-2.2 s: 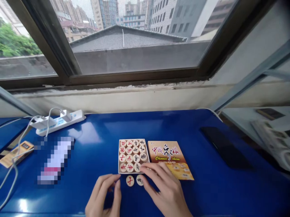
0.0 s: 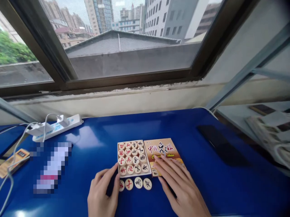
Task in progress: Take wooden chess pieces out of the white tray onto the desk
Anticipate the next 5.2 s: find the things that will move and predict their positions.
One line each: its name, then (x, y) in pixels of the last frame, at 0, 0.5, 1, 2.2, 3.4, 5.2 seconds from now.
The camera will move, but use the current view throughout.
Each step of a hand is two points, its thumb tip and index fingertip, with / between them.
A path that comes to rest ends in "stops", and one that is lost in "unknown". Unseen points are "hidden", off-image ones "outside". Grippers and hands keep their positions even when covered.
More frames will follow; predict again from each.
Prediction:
right hand: (161, 178)/(153, 163) (165, 178)/(154, 164) (161, 179)/(154, 163) (162, 195)/(159, 181) (157, 175)/(152, 171) (156, 182)/(151, 179)

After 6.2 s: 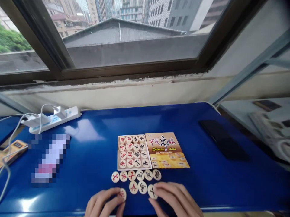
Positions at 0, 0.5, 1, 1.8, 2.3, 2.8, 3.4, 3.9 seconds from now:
round wooden chess piece with red character: hidden hidden hidden (115, 176) (115, 181) (115, 185) stops
round wooden chess piece with black character: hidden hidden hidden (162, 175) (160, 180) (159, 184) stops

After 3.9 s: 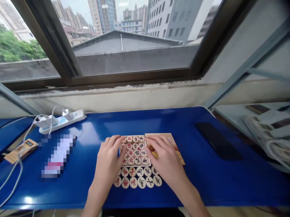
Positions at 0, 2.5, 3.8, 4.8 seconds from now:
left hand: (123, 145)/(125, 141) (113, 171)/(118, 166) (125, 142)/(127, 138) unknown
right hand: (148, 146)/(144, 140) (165, 178)/(159, 168) (142, 145)/(138, 140) unknown

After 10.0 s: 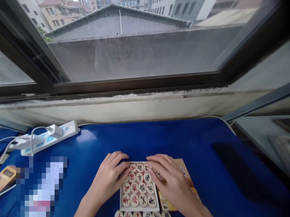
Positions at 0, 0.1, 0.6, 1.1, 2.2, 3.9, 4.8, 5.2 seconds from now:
left hand: (129, 167)/(131, 166) (129, 167)/(131, 166) (127, 166)/(129, 167) (128, 165)/(127, 169) (132, 168)/(130, 167) (125, 164)/(127, 166) outside outside
right hand: (152, 168)/(146, 165) (151, 169)/(146, 166) (150, 174)/(144, 168) (150, 171)/(145, 167) (141, 168)/(142, 166) (146, 170)/(144, 171) outside outside

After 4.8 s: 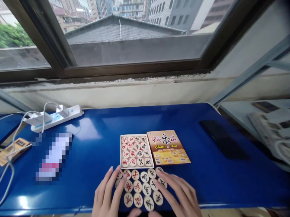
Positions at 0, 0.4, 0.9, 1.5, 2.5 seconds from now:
left hand: (135, 203)/(126, 176) (132, 203)/(122, 176) (127, 202)/(118, 175) (132, 202)/(122, 175) (120, 171)/(123, 163)
right hand: (153, 206)/(152, 182) (154, 201)/(154, 182) (157, 200)/(156, 181) (157, 199)/(156, 182) (164, 178)/(158, 159)

